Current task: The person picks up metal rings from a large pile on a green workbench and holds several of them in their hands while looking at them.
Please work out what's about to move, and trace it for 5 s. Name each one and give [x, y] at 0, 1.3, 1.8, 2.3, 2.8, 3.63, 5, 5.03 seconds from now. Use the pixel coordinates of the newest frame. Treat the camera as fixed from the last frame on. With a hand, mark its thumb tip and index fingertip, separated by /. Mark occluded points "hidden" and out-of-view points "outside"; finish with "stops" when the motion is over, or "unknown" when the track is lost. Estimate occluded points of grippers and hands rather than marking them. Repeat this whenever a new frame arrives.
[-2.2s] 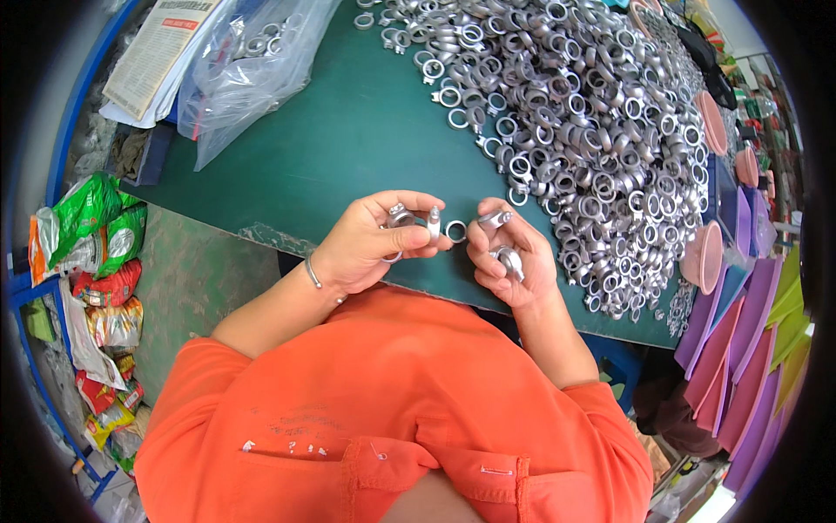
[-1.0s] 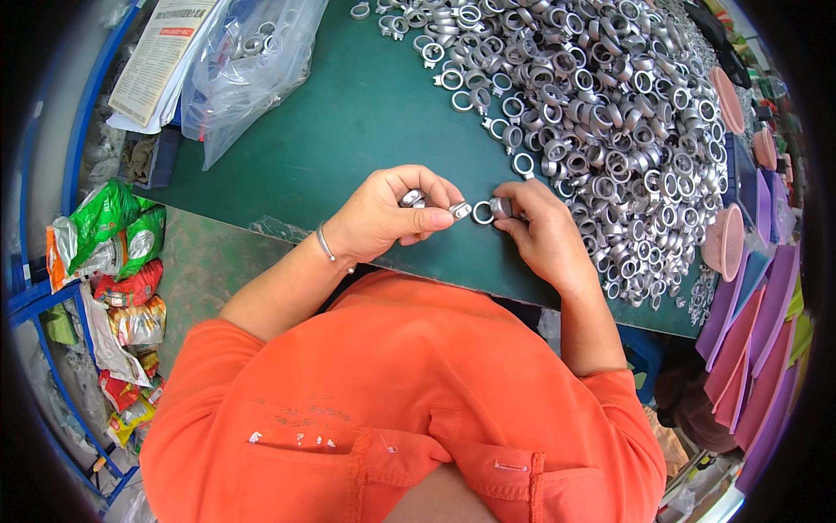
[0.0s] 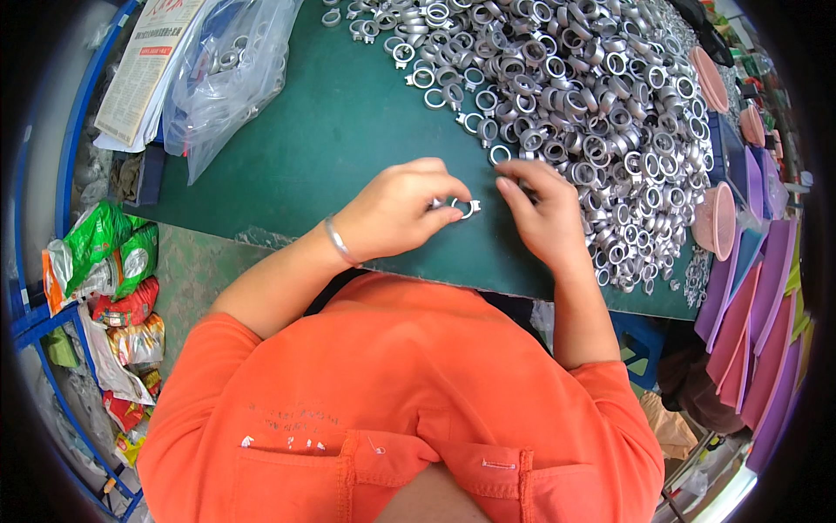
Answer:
bunch of silver metal rings: hidden [420, 209] [307, 250] [355, 244] hidden hidden hidden hidden
left hand: [451, 213]/[456, 202] [428, 165]/[461, 176] [289, 217]/[308, 221] [350, 219]/[364, 225] [372, 237]/[373, 233] [447, 207]/[452, 188] [452, 209]/[458, 183] [452, 207]/[460, 181]
right hand: [505, 183]/[505, 164] [549, 167]/[522, 175] [393, 54]/[407, 33] [444, 165]/[439, 147] [509, 197]/[507, 190] [505, 235]/[521, 212] [525, 227]/[512, 214] [527, 225]/[514, 212]

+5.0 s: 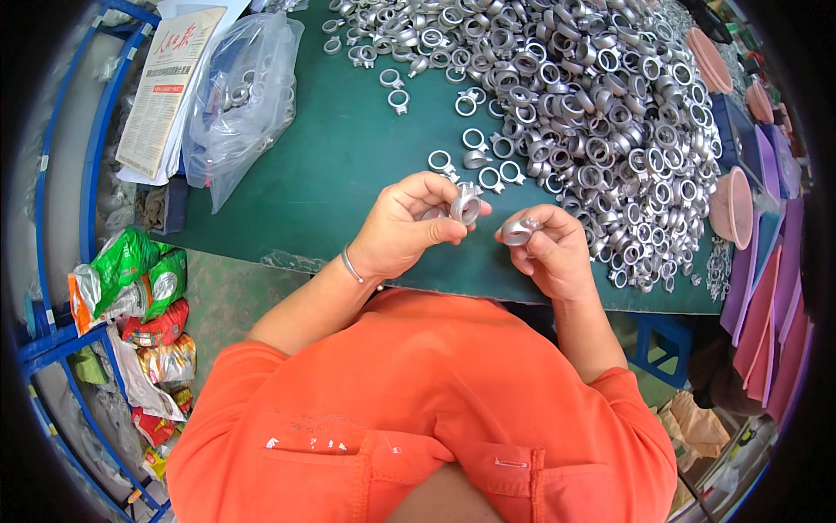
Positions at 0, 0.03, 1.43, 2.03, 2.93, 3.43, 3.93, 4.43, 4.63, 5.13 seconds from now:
bunch of silver metal rings: [464, 207] [464, 206] [459, 210] [414, 204] [449, 218] [430, 205] [409, 200] [443, 244] [449, 257] [336, 291]
bunch of silver metal rings: [519, 231] [520, 230] [509, 222] [549, 215] [514, 225] [516, 219] [518, 214] [541, 222] hidden hidden
left hand: [459, 224]/[464, 198] [458, 223]/[465, 196] [445, 202]/[456, 194] [415, 195]/[439, 182] [438, 209]/[451, 209] [415, 191]/[443, 184] [410, 172]/[429, 162] [445, 208]/[482, 209] [452, 206]/[484, 220] [325, 258]/[346, 267]
right hand: [533, 236]/[520, 223] [535, 233]/[521, 221] [510, 235]/[502, 210] [527, 211]/[522, 203] [522, 225]/[497, 206] [499, 190]/[503, 165] [504, 225]/[510, 213] [553, 191]/[524, 195] [472, 223]/[459, 224] [498, 187]/[488, 162]

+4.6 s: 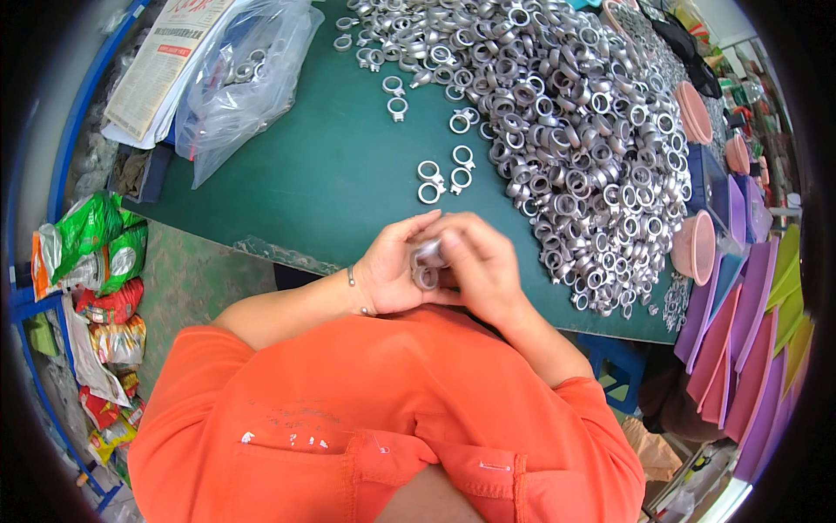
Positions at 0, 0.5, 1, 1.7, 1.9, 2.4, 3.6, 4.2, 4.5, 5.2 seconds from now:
bunch of silver metal rings: [426, 263] [311, 284] [363, 257] hidden hidden hidden hidden hidden hidden hidden
bunch of silver metal rings: hidden hidden hidden hidden hidden hidden [383, 188] [392, 216] [361, 171] [346, 163]
silver metal ring: [462, 156] [462, 156] [462, 156] [462, 156] [460, 155] [473, 195] [454, 195] hidden hidden hidden
left hand: [435, 215]/[464, 232] [303, 249]/[325, 261] [352, 227]/[360, 228] [338, 231]/[333, 226] [324, 277]/[322, 265] [420, 186]/[435, 172] [371, 152]/[405, 161] [390, 180]/[402, 190] [359, 138]/[369, 148] unknown
right hand: [454, 232]/[441, 232] [478, 203]/[472, 179] [484, 222]/[475, 203] [498, 205]/[491, 186] [471, 167]/[463, 142] [485, 193]/[477, 174] [466, 188]/[459, 189] [399, 151]/[404, 143] [397, 113]/[408, 101] [399, 84]/[415, 72]

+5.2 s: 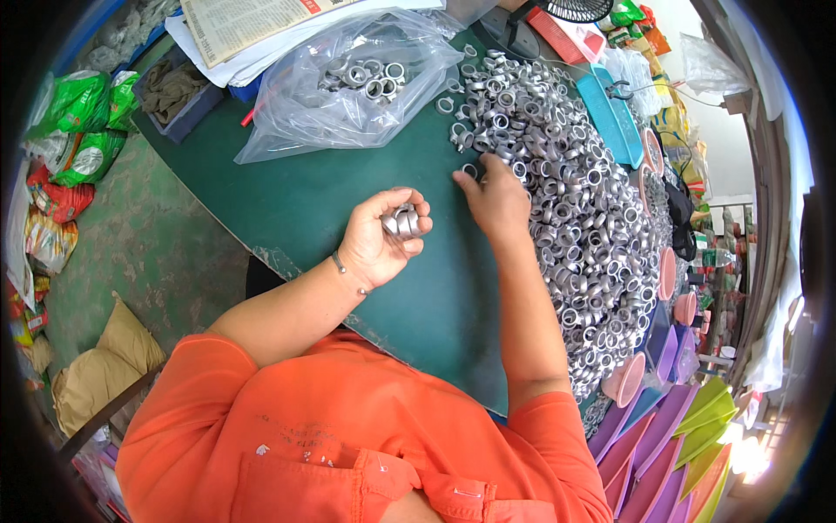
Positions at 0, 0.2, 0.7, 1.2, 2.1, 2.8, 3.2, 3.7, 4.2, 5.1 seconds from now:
bunch of silver metal rings: [407, 228] [404, 224] [420, 247] [411, 240] [380, 243] hidden hidden hidden hidden hidden
bunch of silver metal rings: hidden hidden hidden hidden hidden [493, 354] [493, 369] [436, 381] [420, 322] [456, 328]
bunch of silver metal rings: hidden hidden hidden hidden hidden hidden hidden hidden [464, 354] [486, 335]
right hand: [469, 173]/[485, 168] [485, 170]/[479, 176] [480, 192]/[459, 196] [445, 126]/[459, 113] [454, 345]/[463, 321] [481, 359]/[502, 349] [505, 378]/[505, 358] [453, 377]/[446, 372] [457, 364]/[466, 361] [477, 343]/[494, 329]

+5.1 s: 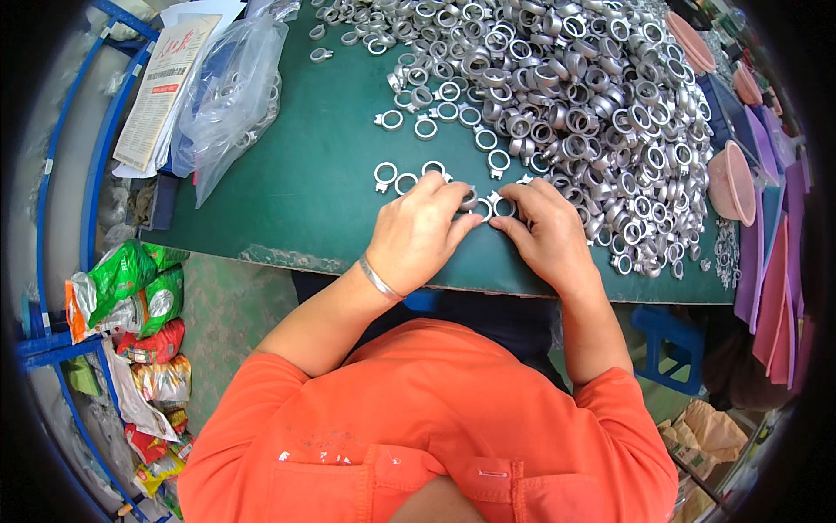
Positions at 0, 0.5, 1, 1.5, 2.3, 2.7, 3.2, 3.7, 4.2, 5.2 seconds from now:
bunch of silver metal rings: [439, 214] [464, 204] [404, 216] [384, 226] [372, 214] [388, 234] [412, 194] [400, 193] [431, 234] hidden
bunch of silver metal rings: [504, 207] [511, 204] [570, 205] [530, 204] [511, 198] [501, 195] [486, 187] [468, 178] hidden hidden
left hand: [471, 215]/[464, 200] [459, 220]/[458, 211] [406, 200]/[411, 205] [387, 197]/[389, 189] [370, 185]/[375, 182] [412, 193]/[415, 181] [450, 206]/[426, 200] [431, 194]/[406, 152] [413, 171]/[447, 188] [391, 226]/[406, 225]
right hand: [500, 222]/[508, 194] [506, 221]/[510, 184] [560, 184]/[554, 170] [514, 213]/[519, 203] [528, 178]/[513, 157] [494, 207]/[494, 196] [485, 158]/[496, 151] [478, 183]/[478, 176] [438, 210]/[426, 196] [461, 202]/[462, 170]

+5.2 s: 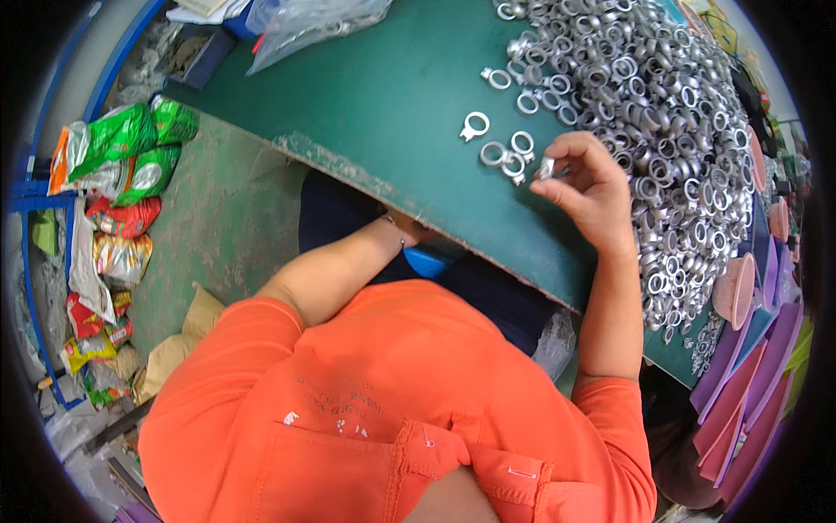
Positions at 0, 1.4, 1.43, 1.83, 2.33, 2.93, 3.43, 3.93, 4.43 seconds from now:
silver metal ring: [475, 124] [475, 124] [475, 124] [475, 124] [500, 124] hidden hidden hidden hidden
bunch of silver metal rings: hidden [506, 164] [503, 163] [426, 95] [477, 125] [464, 56] [492, 86] [503, 70] [497, 75]
bunch of silver metal rings: [546, 169] [554, 149] [560, 147] [562, 168] [583, 156] [573, 147] [565, 140] [598, 144] [590, 139]
left hand: [432, 178]/[444, 183] [499, 175]/[511, 142] [496, 172]/[509, 141] [443, 117]/[450, 85] [490, 108]/[504, 118] [499, 64]/[490, 71] [511, 99]/[504, 95] [505, 45]/[527, 47] [514, 62]/[527, 51]
right hand: [536, 185]/[550, 157] [556, 139]/[542, 128] [561, 139]/[545, 125] [525, 167]/[532, 151] [589, 135]/[573, 115] [537, 126]/[538, 110] [539, 145]/[558, 129] [604, 120]/[590, 99] [575, 127]/[567, 111]

